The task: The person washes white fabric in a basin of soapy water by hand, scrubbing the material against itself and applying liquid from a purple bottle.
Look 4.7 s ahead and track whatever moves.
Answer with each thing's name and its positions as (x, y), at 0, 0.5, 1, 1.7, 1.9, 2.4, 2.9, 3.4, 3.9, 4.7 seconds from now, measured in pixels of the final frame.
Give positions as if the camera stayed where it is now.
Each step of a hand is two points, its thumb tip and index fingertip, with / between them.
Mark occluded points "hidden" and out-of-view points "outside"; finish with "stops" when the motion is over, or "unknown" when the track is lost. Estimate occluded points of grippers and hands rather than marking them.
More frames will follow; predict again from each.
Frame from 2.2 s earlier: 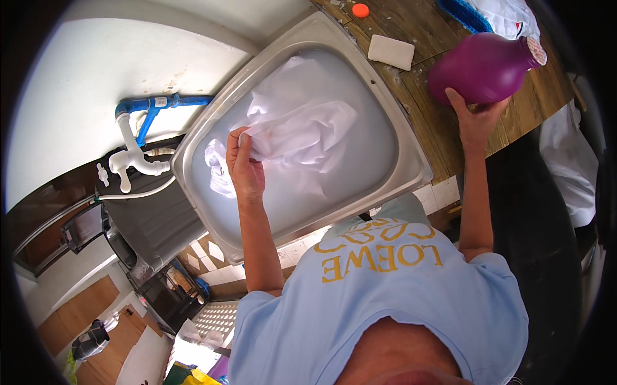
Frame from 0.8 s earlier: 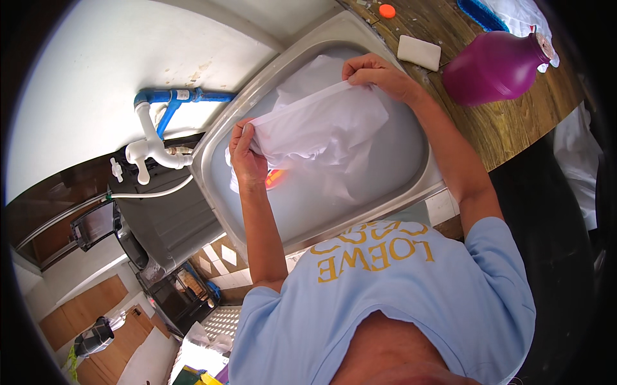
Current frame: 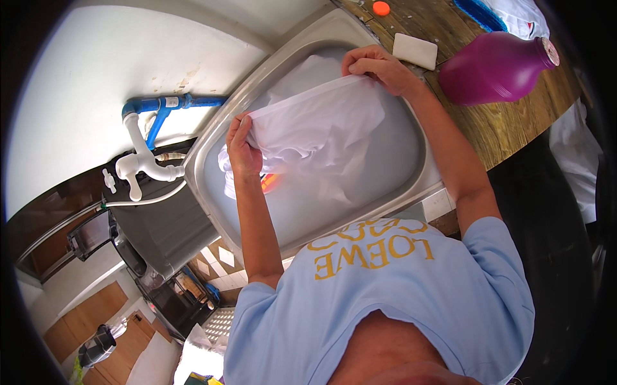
white garment with red and orange print: (307, 127) (306, 128) (303, 131) (296, 133) (295, 129) (293, 126) (287, 129) (286, 133) (291, 129) (300, 131)
left hand: (244, 119)/(251, 114) (248, 119)/(253, 114) (238, 120)/(243, 113) (205, 114)/(211, 105) (205, 107)/(210, 100) (199, 99)/(205, 93) (184, 115)/(187, 107) (189, 125)/(191, 117) (199, 131)/(203, 123) (221, 130)/(225, 124)
right hand: (353, 72)/(349, 78) (353, 66)/(350, 73) (352, 70)/(347, 70) (342, 71)/(329, 61) (341, 70)/(329, 59) (341, 66)/(328, 62) (338, 84)/(335, 91) (342, 94)/(338, 98) (338, 86)/(337, 87) (341, 81)/(338, 84)

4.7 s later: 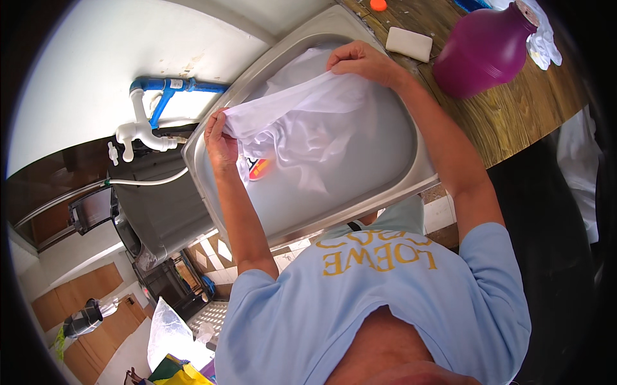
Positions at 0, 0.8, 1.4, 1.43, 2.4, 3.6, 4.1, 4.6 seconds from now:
white garment with red and orange print: (294, 119) (296, 120) (294, 122) (295, 121) (301, 123) (307, 126) (295, 128) (286, 134)
purple plastic bottle: (484, 51) (484, 51) (484, 51) (484, 51) (484, 51) (474, 43) (373, 61) (352, 79)
left hand: (220, 114)/(225, 109) (227, 130)/(232, 123) (231, 136)/(238, 126) (231, 135)/(238, 125) (321, 99)/(324, 85) (307, 114)/(307, 99) (300, 98)/(297, 85) (283, 99)/(276, 85)
right hand: (335, 71)/(333, 75) (336, 70)/(335, 74) (338, 70)/(338, 74) (338, 71)/(338, 73) (335, 76)/(332, 78) (446, 84)/(462, 50) (425, 104)/(388, 36) (410, 101)/(364, 46)

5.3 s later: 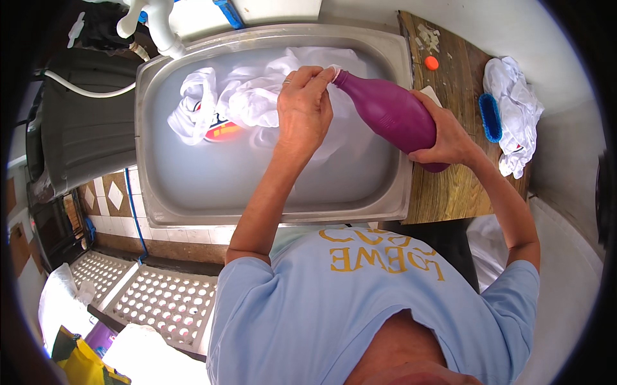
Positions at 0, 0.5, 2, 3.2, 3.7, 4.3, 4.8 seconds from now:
white garment with red and orange print: (265, 104) (276, 103) (326, 111) (309, 104) (305, 109) (288, 110) (296, 109)
purple plastic bottle: (393, 115) (400, 115) (490, 80) (474, 95) stops
left hand: (322, 82)/(334, 70) (334, 95)/(341, 84) (346, 91)/(354, 79) (298, 60)/(297, 60) (267, 100)/(261, 98) (232, 123)/(230, 120) (286, 85)/(285, 87)
right hand: (416, 153)/(411, 93) (427, 148)/(415, 94) (469, 74)/(501, 83) (357, 82)/(356, 93) (331, 122)/(309, 105) (346, 104)/(331, 95) (356, 96)/(355, 103)

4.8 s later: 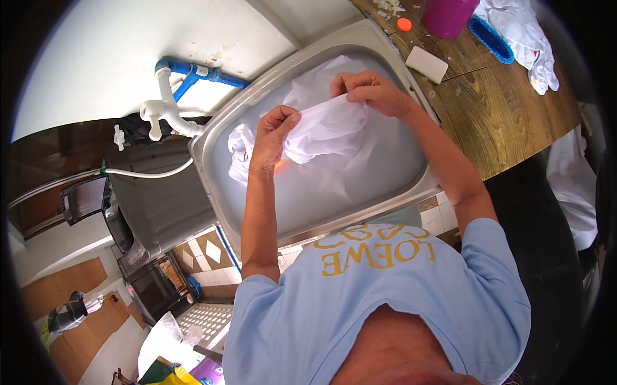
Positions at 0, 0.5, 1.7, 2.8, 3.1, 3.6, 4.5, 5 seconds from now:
white garment with red and orange print: (310, 129) (305, 125) (321, 132) (308, 124) (318, 135) (306, 128) (320, 136) (290, 136)
left hand: (295, 115)/(296, 117) (356, 93)/(350, 95) (346, 79)/(344, 83) (366, 82)/(359, 90) (338, 76)/(339, 78) (354, 85)/(350, 89) (327, 88)/(326, 90) (341, 70)/(339, 77)
right hand: (348, 95)/(352, 101) (354, 75)/(343, 89) (355, 70)/(338, 79) (368, 66)/(364, 82) (351, 67)/(341, 82) (358, 66)/(344, 80) (353, 75)/(354, 82) (342, 67)/(335, 77)

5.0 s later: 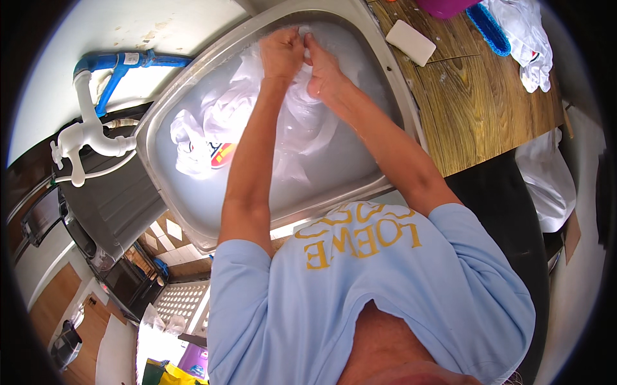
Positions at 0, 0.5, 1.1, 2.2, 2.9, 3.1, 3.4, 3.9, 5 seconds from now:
white garment with red and orange print: (251, 108) (278, 97) (270, 103) (289, 104) (271, 99) (272, 98) (258, 104) (275, 97) (253, 106)
left hand: (318, 35)/(315, 43) (330, 34)/(327, 42) (320, 32)/(312, 46) (310, 35)/(307, 47) (245, 50)/(261, 72) (257, 48)/(269, 68) (316, 42)/(313, 48) (270, 42)/(266, 58) (300, 37)/(297, 51)
right hand: (320, 31)/(309, 40) (338, 29)/(326, 40) (322, 32)/(311, 40) (318, 32)/(301, 43) (309, 27)/(306, 48) (308, 29)/(305, 48) (306, 38)/(299, 47) (307, 30)/(304, 43) (297, 37)/(284, 46)

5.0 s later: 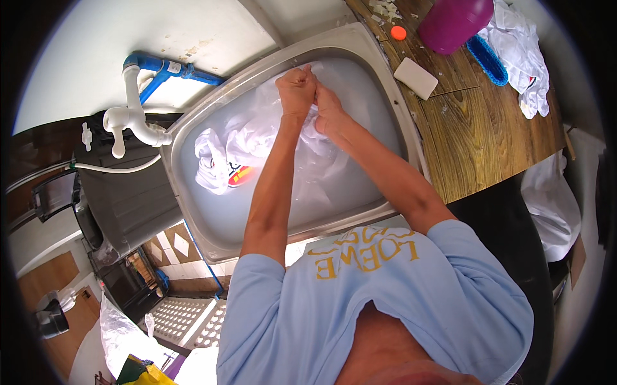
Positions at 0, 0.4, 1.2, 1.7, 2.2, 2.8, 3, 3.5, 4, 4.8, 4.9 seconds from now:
white garment with red and orange print: (270, 133) (288, 128) (284, 129) (290, 125) (281, 134) (296, 134) (295, 124) (299, 124) (296, 124) (290, 128) (289, 124)
left hand: (314, 72)/(311, 84) (278, 69)/(282, 89) (294, 65)/(282, 89) (267, 71)/(261, 104) (341, 94)/(345, 99) (305, 80)/(299, 94) (241, 80)/(242, 104) (266, 103)/(251, 116) (253, 91)/(266, 96) (294, 70)/(292, 90) (276, 62)/(278, 88)
right hand: (312, 72)/(300, 80) (317, 70)/(317, 86) (307, 66)/(316, 84) (352, 70)/(351, 84) (325, 80)/(319, 84) (317, 78)/(309, 88) (337, 88)/(331, 90) (337, 94)/(338, 94) (329, 73)/(320, 77) (307, 80)/(311, 94) (307, 99)/(315, 103)

